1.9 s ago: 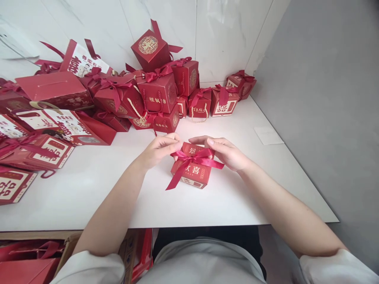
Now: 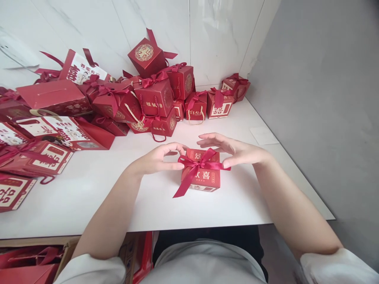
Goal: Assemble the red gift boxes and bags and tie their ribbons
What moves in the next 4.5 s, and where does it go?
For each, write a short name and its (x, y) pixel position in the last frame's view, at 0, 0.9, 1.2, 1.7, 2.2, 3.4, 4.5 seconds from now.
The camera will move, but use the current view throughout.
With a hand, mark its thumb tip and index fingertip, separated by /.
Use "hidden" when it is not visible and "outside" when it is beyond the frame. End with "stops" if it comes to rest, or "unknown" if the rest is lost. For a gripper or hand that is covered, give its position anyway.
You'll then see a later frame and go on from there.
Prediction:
small red gift box with ribbon bow: (201, 170) (200, 169) (200, 168) (200, 168) (199, 168) (197, 168) (193, 157)
left hand: (184, 166)/(184, 160) (192, 162)/(196, 164) (191, 163)/(194, 165) (194, 166)/(191, 160) (187, 163)/(194, 162) (184, 161)/(188, 164) (175, 148)/(191, 137)
right hand: (220, 164)/(200, 139) (212, 170)/(198, 160) (211, 170)/(198, 163) (209, 167)/(196, 159) (209, 167)/(195, 159) (209, 167)/(194, 158) (206, 149)/(200, 146)

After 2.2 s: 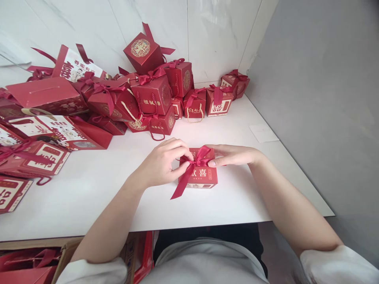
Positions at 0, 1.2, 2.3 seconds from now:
small red gift box with ribbon bow: (198, 167) (197, 167) (192, 155)
left hand: (186, 162)/(193, 161) (183, 160)/(187, 163) (174, 147)/(190, 135)
right hand: (208, 166)/(194, 158) (208, 166)/(193, 157) (205, 148)/(199, 144)

